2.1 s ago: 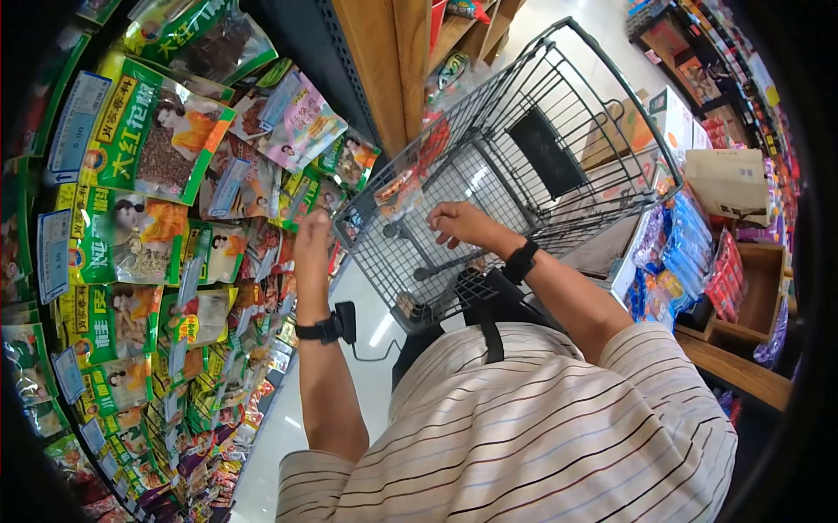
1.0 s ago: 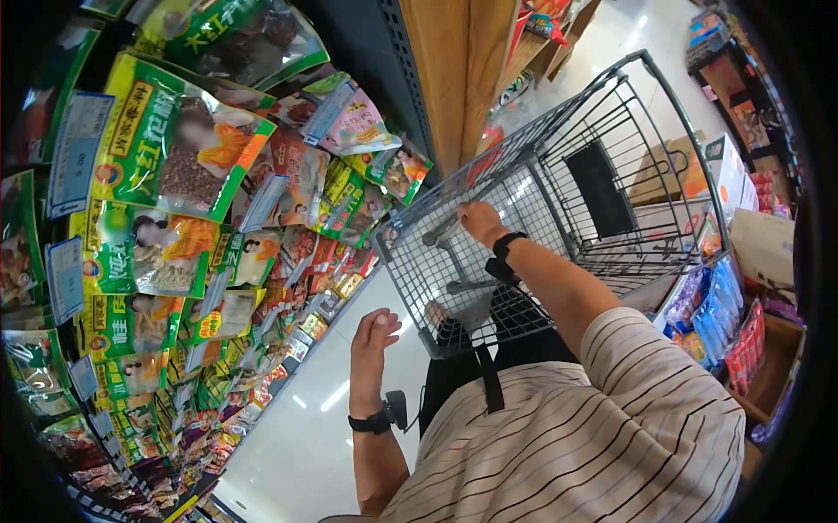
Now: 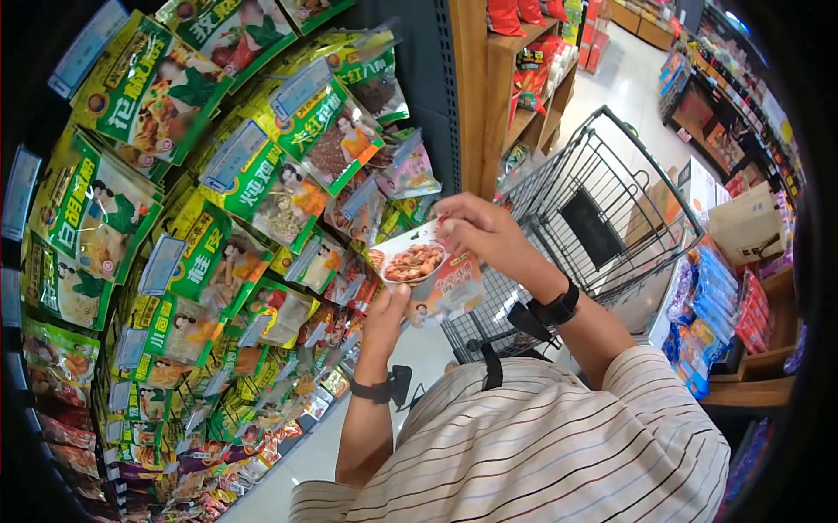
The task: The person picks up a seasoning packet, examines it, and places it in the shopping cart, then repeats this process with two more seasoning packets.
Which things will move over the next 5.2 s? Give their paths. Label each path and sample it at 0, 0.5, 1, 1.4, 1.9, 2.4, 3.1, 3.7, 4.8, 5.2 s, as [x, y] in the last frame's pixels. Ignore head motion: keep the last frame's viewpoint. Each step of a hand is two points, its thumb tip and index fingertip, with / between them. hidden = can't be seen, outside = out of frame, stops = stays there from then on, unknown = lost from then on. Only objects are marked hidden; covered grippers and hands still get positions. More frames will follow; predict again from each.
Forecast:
red and white seasoning packet: [427, 271] [402, 266] [411, 269] [416, 268] [422, 265] [428, 261] [409, 269] [403, 273] stops
left hand: [404, 287]/[413, 282] [375, 282]/[385, 269] [381, 284]/[391, 270] [379, 287]/[390, 278] [378, 289]/[388, 280] [382, 287]/[383, 276] [402, 274]/[406, 260] [378, 269]/[389, 260] [388, 275]/[397, 266] [388, 272]/[394, 262]
right hand: [451, 226]/[442, 218] [439, 250]/[430, 248] [449, 252]/[437, 250] [452, 253]/[444, 253] [458, 252]/[449, 252] [459, 250]/[451, 248] [421, 297]/[412, 286] [446, 244]/[442, 240] [435, 274]/[430, 265] [441, 260]/[438, 242]

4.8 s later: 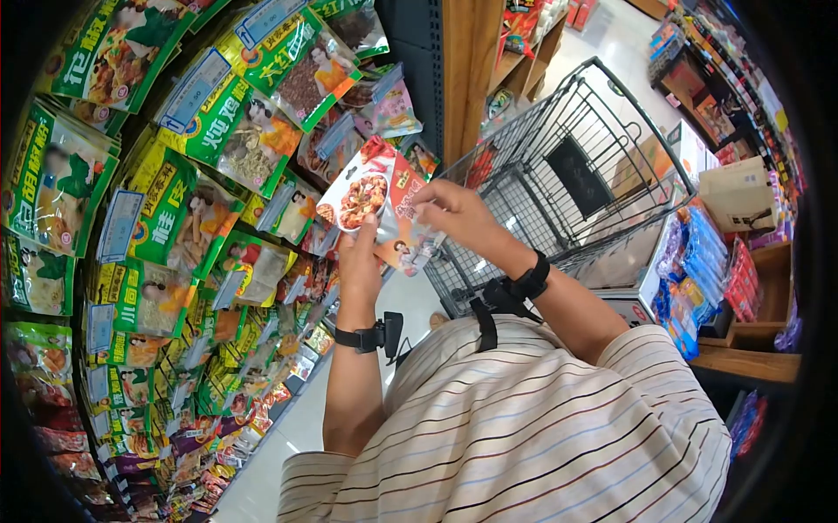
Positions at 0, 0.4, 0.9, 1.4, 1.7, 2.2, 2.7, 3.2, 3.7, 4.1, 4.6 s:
red and white seasoning packet: [382, 207] [386, 206] [360, 169] [358, 166] [352, 165] [346, 166] [333, 154] [334, 150] [334, 143] stops
left hand: [370, 216]/[378, 207] [369, 212]/[375, 202] [348, 176]/[351, 171] [337, 169]/[344, 169] [333, 167]/[341, 172] [321, 164]/[331, 168] [306, 151]/[300, 145] [330, 175]/[318, 176] [355, 257]/[342, 247] [350, 277]/[344, 271] [360, 282]/[358, 276]
right hand: [422, 213]/[415, 203] [427, 197]/[423, 179] [459, 199]/[453, 190] [464, 195]/[458, 188] [466, 196]/[459, 188] [463, 196]/[457, 190] [462, 193]/[456, 187] [420, 126]/[413, 120] [291, 27]/[310, 9] [287, 32]/[311, 17] [298, 21]/[287, 24]

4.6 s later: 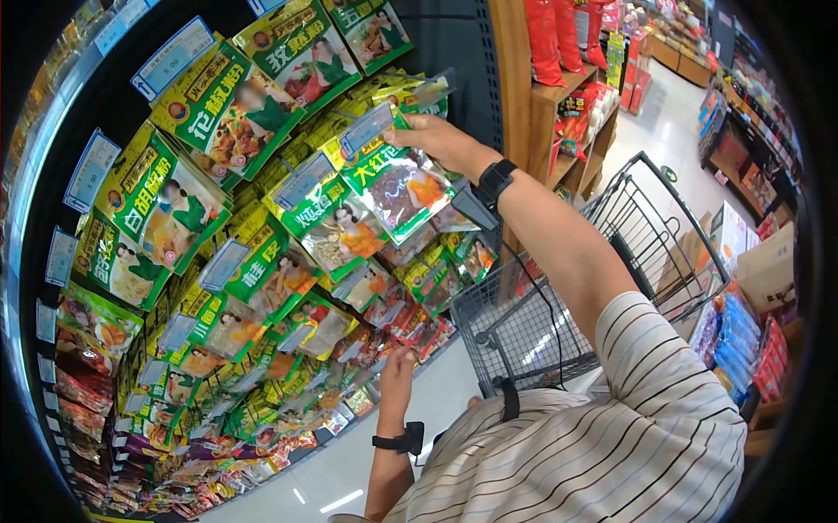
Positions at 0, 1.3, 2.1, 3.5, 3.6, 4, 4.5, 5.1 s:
bunch of green peppercorn packets: [393, 177] [521, 341] [511, 319] [499, 313] stops
left hand: [410, 356]/[409, 350] [506, 328]/[497, 313] [504, 313]/[499, 316] [495, 335]/[483, 333] [481, 338]/[469, 335] [402, 243]/[388, 230] [365, 204]/[345, 195] [364, 206]/[343, 198]
right hand: [387, 136]/[377, 133] [516, 323]/[511, 319] [565, 308]/[561, 309] [512, 220]/[503, 221] [487, 198]/[476, 192] [389, 143]/[386, 125] [359, 134]/[364, 111] [349, 133]/[359, 113]

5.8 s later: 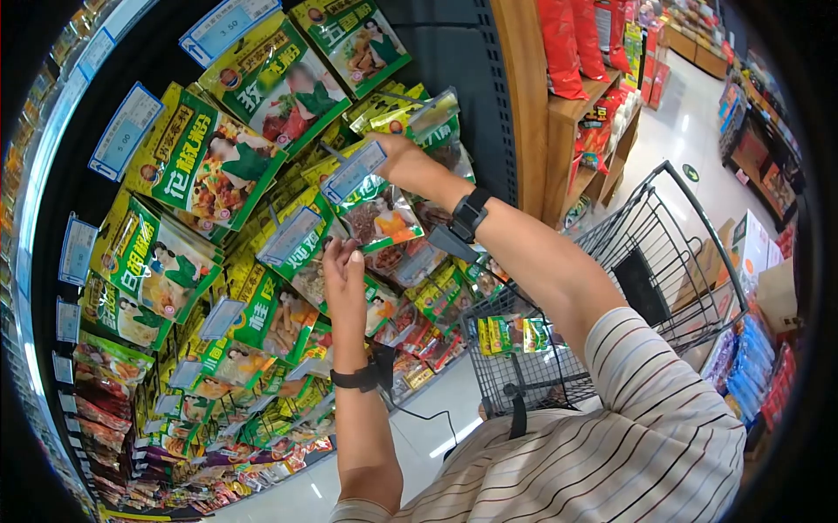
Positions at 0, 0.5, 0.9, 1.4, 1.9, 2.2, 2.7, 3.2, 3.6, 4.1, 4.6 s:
bunch of green peppercorn packets: [369, 199] [381, 224] [397, 238] [466, 294] [536, 349] [543, 373] [547, 356] [526, 350] [535, 369] [522, 367] [522, 367]
left hand: [353, 253]/[337, 239] [337, 253]/[337, 243] [333, 254]/[340, 242] [359, 254]/[362, 244] [515, 334]/[509, 318] [531, 358]/[524, 353] [534, 345]/[526, 343] [520, 345]/[513, 347] [518, 362]/[515, 362] [532, 329]/[527, 319] [527, 330]/[524, 328]
right hand: [365, 171]/[359, 145] [372, 175]/[366, 163] [381, 183]/[371, 173] [459, 248]/[449, 238] [528, 322]/[526, 310] [535, 354]/[532, 342] [541, 336]/[545, 323] [570, 325]/[570, 331] [579, 326]/[577, 334] [595, 323]/[589, 331] [617, 325]/[608, 332]

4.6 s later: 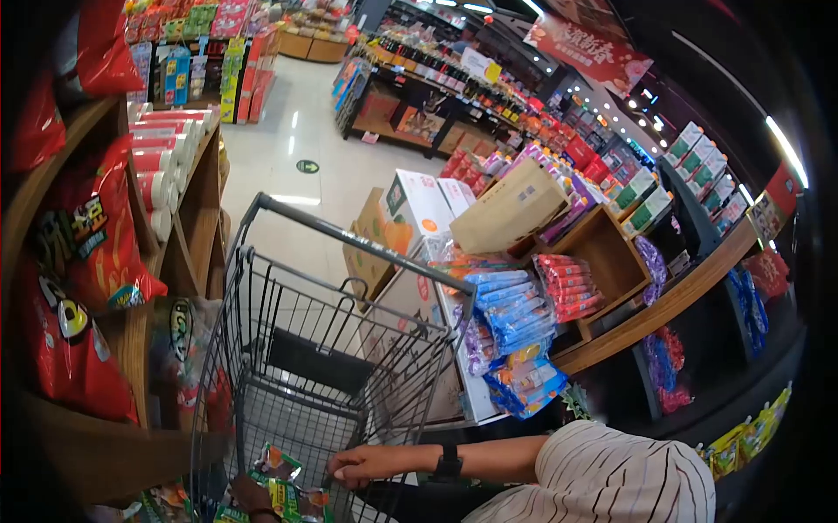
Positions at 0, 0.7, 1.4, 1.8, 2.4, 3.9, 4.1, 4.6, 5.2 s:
green peppercorn packet: [275, 467] [278, 502] outside hidden hidden hidden hidden hidden hidden
left hand: [253, 485]/[248, 485] [240, 500]/[235, 494] unknown
right hand: [336, 471]/[332, 477] [320, 502]/[290, 479] unknown

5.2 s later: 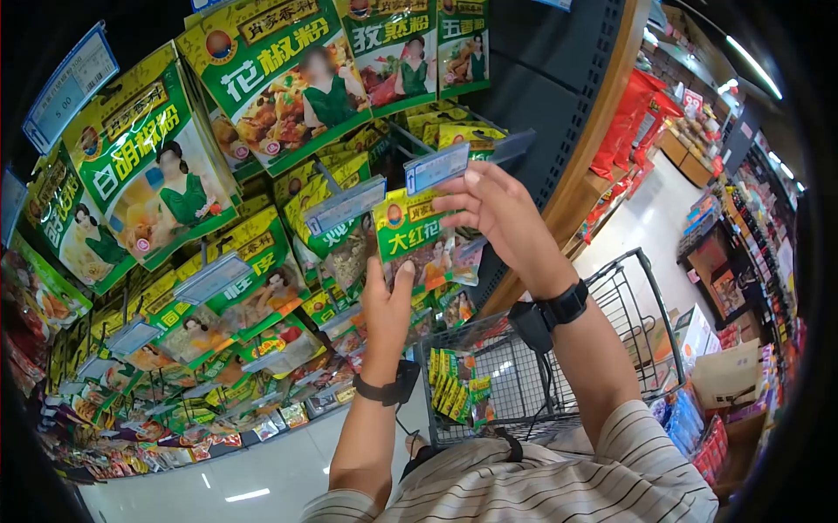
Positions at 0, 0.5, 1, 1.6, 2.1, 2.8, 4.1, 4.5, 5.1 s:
green peppercorn packet: [412, 238] [424, 225] [419, 211] [392, 199] [391, 187] stops
green peppercorn packet: hidden hidden hidden hidden [528, 363] [474, 361] [538, 339] [512, 315] [466, 307]
left hand: [408, 263]/[400, 252] [413, 250]/[405, 241] [414, 233]/[404, 220] [387, 194]/[363, 191] [450, 283]/[423, 265] [485, 379]/[477, 371] [495, 325]/[486, 319] [493, 336]/[482, 315] [448, 324]/[436, 301]
right hand: [476, 172]/[455, 170] [509, 136]/[478, 130] [512, 137]/[481, 132] [524, 213]/[496, 203] [575, 302]/[559, 297] [571, 357]/[561, 358] [546, 322]/[529, 316] [529, 289]/[508, 282] [524, 251]/[504, 242]

